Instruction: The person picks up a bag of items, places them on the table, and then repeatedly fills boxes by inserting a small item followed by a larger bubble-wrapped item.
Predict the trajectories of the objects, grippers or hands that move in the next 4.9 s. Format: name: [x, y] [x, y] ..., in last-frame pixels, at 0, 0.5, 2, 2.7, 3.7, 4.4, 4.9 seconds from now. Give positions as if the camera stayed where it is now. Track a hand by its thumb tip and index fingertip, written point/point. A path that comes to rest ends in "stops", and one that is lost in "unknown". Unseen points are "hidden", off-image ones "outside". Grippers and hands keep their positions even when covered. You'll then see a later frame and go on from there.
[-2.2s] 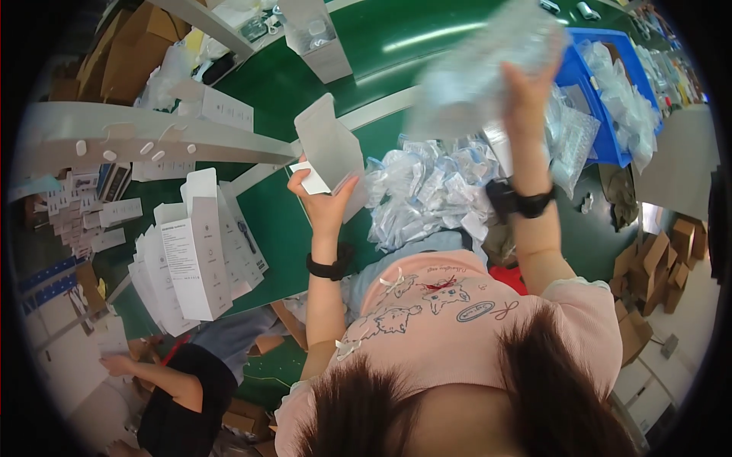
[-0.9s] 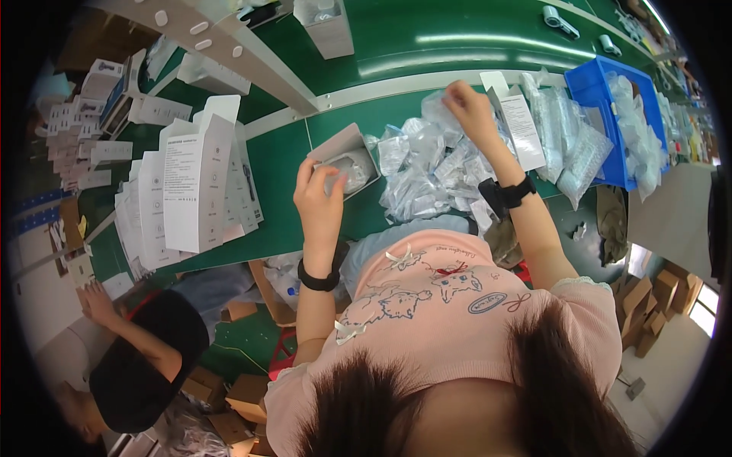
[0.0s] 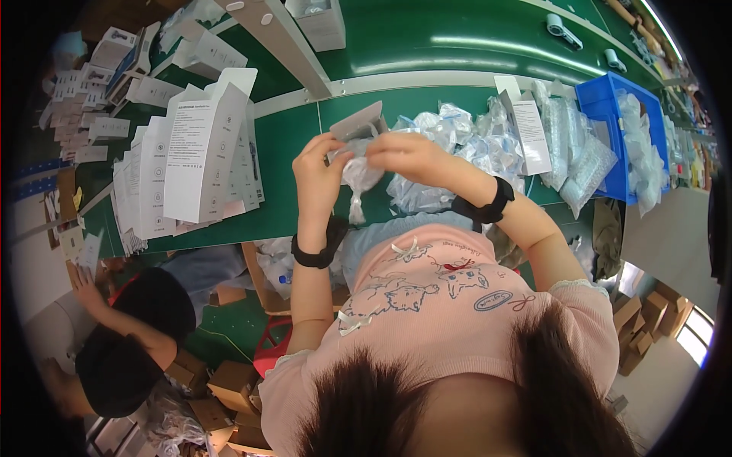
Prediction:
white carton box: [358, 135] [350, 139] outside [330, 12] stops
white carton box: [204, 151] [204, 151] [333, 154] [357, 150] [339, 133] [353, 141] [356, 141]
bubble-wrapped device: hidden hidden [490, 18] [468, 41] [341, 137] [357, 142] [361, 146]
small plastic accessory bag: [360, 174] [350, 167] [412, 5] [397, 16] hidden hidden hidden
left hand: [347, 156]/[339, 147] [342, 154]/[335, 147] [349, 200]/[309, 159] [347, 143]/[327, 125] [364, 157]/[318, 148] [346, 154]/[338, 150] [302, 140]/[277, 129]
right hand: [382, 176]/[376, 162] [384, 183]/[363, 168] [419, 17]/outside [459, 28]/[473, 4] [421, 109]/[419, 87] [429, 102]/[435, 90] [377, 162]/[365, 125]

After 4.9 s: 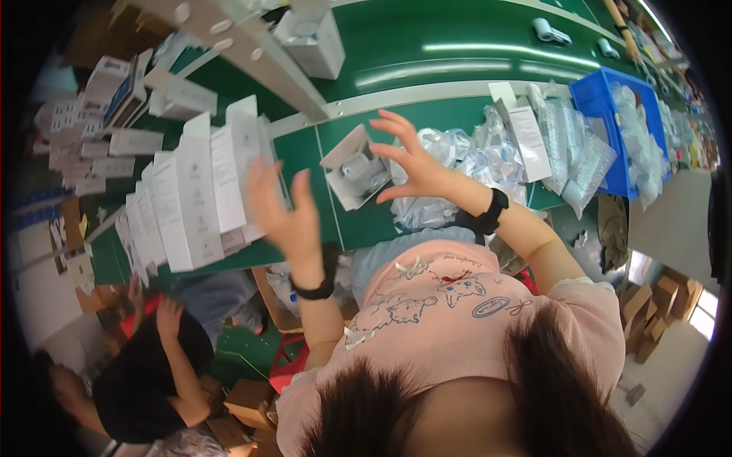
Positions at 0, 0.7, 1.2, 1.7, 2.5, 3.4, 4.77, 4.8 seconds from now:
white carton box: [356, 169] [428, 12] [375, 23] stops
white carton box: [240, 171] [361, 172] [355, 174] [370, 124] [359, 138] [356, 188] [308, 168] [310, 168]
bubble-wrapped device: [361, 174] [433, 6] [398, 10] hidden hidden hidden hidden hidden
bubble-wrapped device: [588, 174] [588, 174] [578, 179] [601, 156] [419, 88] [360, 204] [324, 152] [325, 152]
small plastic accessory bag: hidden hidden hidden hidden hidden [396, 162] [345, 173] [340, 174]
left hand: [302, 174]/[276, 165] [362, 220]/[343, 183] [353, 175]/[327, 147] [383, 155]/[350, 122] [392, 164]/[347, 159] [373, 205]/[324, 202] [312, 172]/[301, 174] [310, 171]/[299, 175]
right hand: [378, 188]/[364, 153] [428, 18]/outside [580, 160]/[597, 157] [612, 154]/[629, 150] [413, 81]/[432, 61] [405, 159]/[398, 149] [384, 151]/[361, 153] [384, 157]/[362, 161]

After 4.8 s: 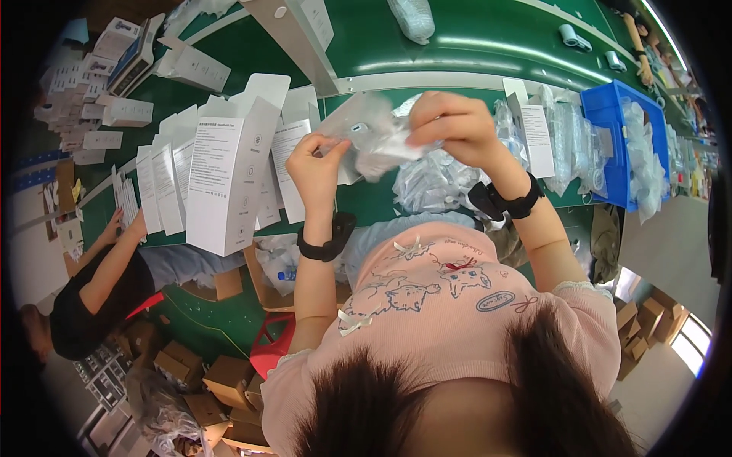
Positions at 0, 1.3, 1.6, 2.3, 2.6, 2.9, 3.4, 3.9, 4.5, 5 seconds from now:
white carton box: [349, 139] outside outside stops
white carton box: hidden [381, 157] [382, 155] [368, 128] [385, 106] [395, 92] [394, 97] [384, 109] [388, 118] [379, 112]
bubble-wrapped device: [359, 126] outside hidden hidden hidden hidden hidden hidden hidden hidden
bubble-wrapped device: [412, 18] [412, 18] [412, 18] [388, 21] [435, 67] [430, 91] [452, 61] [411, 68] [393, 121] hidden
small plastic accessory bag: hidden hidden hidden hidden hidden hidden hidden hidden [433, 123] [409, 128]
left hand: [343, 143]/[331, 145] [380, 148]/[346, 121] [390, 153]/[365, 123] [380, 143]/[354, 111] [398, 128]/[375, 95] [407, 124]/[392, 91] [411, 130]/[375, 104] [412, 119]/[366, 103] [396, 145]/[364, 123] [374, 123]/[365, 121]
right hand: [431, 139]/[415, 139] [477, 6]/outside outside [390, 21]/outside [453, 59]/[443, 29] [440, 81]/[425, 70] [464, 52]/[446, 37] [393, 81]/[415, 33] [430, 107]/[430, 93] [426, 130]/[412, 121]

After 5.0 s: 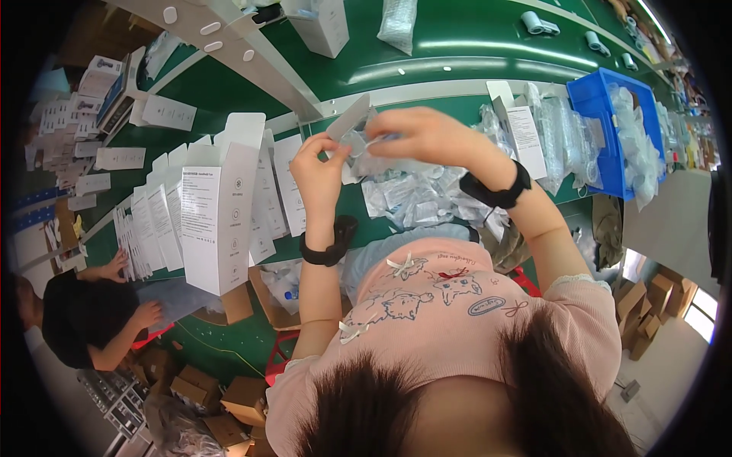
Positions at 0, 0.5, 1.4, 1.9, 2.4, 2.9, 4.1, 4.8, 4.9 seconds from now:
white carton box: [349, 137] [351, 132] [342, 129] [345, 136] [379, 43] outside [352, 12] stops
white carton box: [291, 185] [291, 185] [291, 185] [291, 185] [303, 183] [318, 154] [318, 154] [360, 174] [366, 173]
bubble-wrapped device: hidden hidden hidden [354, 144] [384, 54] outside hidden hidden hidden
bubble-wrapped device: hidden hidden hidden [451, 16] [451, 16] [451, 16] [531, 90] [437, 133] [445, 132]
small plastic accessory bag: [375, 154] [355, 146] [351, 147] [354, 153] hidden hidden hidden hidden hidden
left hand: [345, 149]/[336, 148] [343, 147]/[333, 145] [337, 146]/[326, 148] [337, 151]/[328, 149] [333, 204]/[306, 179] [362, 70]/[343, 49] [382, 119]/[351, 108] [353, 156]/[323, 144] [368, 163]/[340, 142]
right hand: [394, 154]/[377, 146] [375, 174]/[364, 168] [372, 176]/[362, 164] [371, 187]/[362, 169] [391, 98]/[390, 48] [407, 20]/outside [548, 98]/[527, 87] [446, 119]/[433, 113] [453, 119]/[441, 113]

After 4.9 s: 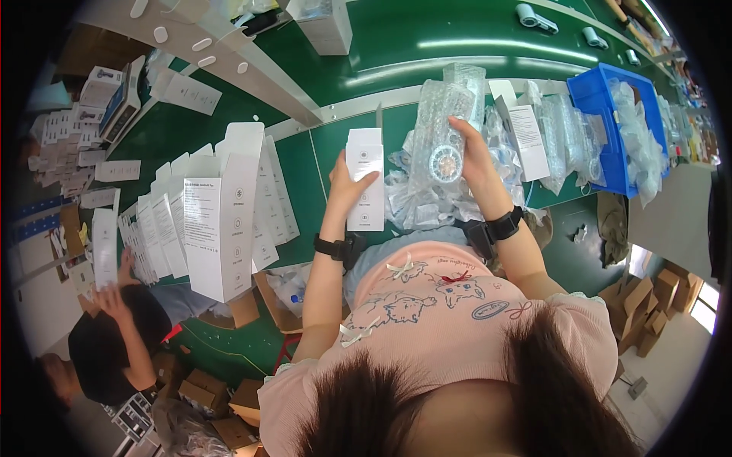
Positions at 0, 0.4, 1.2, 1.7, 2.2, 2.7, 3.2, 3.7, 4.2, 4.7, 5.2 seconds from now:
white carton box: [365, 177] [336, 168] [364, 143] [357, 89] [348, 109] [347, 108] [348, 108] [337, 104] [335, 106] [374, 56] outside
white carton box: [221, 219] [221, 219] [221, 219] [221, 219] [221, 219] [221, 219] [221, 219] [221, 219] [221, 219] [270, 195] [364, 159]
bubble-wrapped device: [440, 135] [448, 138] [431, 85] [367, 73] [360, 124] hidden hidden hidden hidden [376, 82] outside
small plastic accessory bag: hidden hidden hidden hidden [421, 159] [364, 135] [355, 128] [347, 115] hidden hidden hidden
left hand: [367, 166]/[339, 146] [365, 179]/[326, 151] [368, 158]/[339, 114] [385, 129]/[339, 113] [365, 144]/[342, 127] [339, 121]/[329, 122] [339, 120]/[330, 122] [330, 120]/[322, 120] [336, 125]/[321, 116] [285, 262]/[206, 218] [367, 170]/[328, 140]
right hand: [451, 120]/[439, 114] [458, 120]/[445, 114] [458, 65]/[442, 55] [375, 95]/[372, 62] [422, 152]/[416, 135] [373, 125]/[362, 117] [372, 133]/[363, 124] [370, 158]/[356, 140] [367, 149]/[344, 133] [386, 113]/[394, 42] [451, 2]/outside

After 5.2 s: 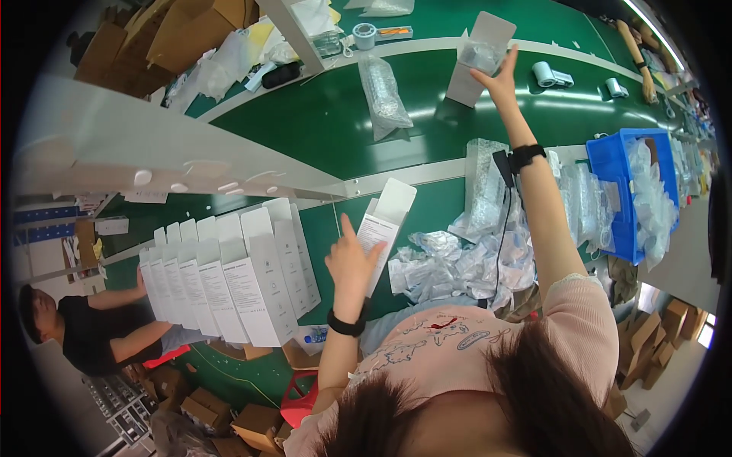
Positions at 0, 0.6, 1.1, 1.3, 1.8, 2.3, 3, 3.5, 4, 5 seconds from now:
white carton box: [478, 59] [422, 154] stops
white carton box: [381, 234] [372, 223] [376, 213] [369, 212] [370, 223] [379, 236] [377, 226] [387, 224] [374, 223] [373, 231]
bubble-wrapped device: [482, 55] [466, 58] hidden hidden hidden hidden hidden hidden hidden hidden
bubble-wrapped device: [383, 94] [360, 106] [412, 171] [385, 210] [378, 231] [381, 256] [374, 245] [382, 252] [379, 253] [373, 254]
small plastic accessory bag: hidden hidden hidden hidden hidden [434, 224] [387, 247] [392, 238] [375, 254] [382, 248]
left hand: [384, 249]/[347, 217] [377, 240]/[347, 196] [392, 222]/[353, 205] [390, 217]/[346, 207] [391, 248]/[348, 236] [392, 261]/[381, 247] [372, 245]/[366, 240] [380, 245]/[375, 240] [372, 242]/[365, 240] [369, 250]/[354, 240]
right hand: [472, 67]/[503, 43] [350, 101]/[353, 63] [430, 140]/[468, 104] [385, 186]/[413, 155] [428, 213]/[425, 191] [432, 226]/[435, 209] [409, 251]/[392, 248] [430, 238]/[417, 240] [395, 249]/[391, 252] [405, 256]/[391, 238]

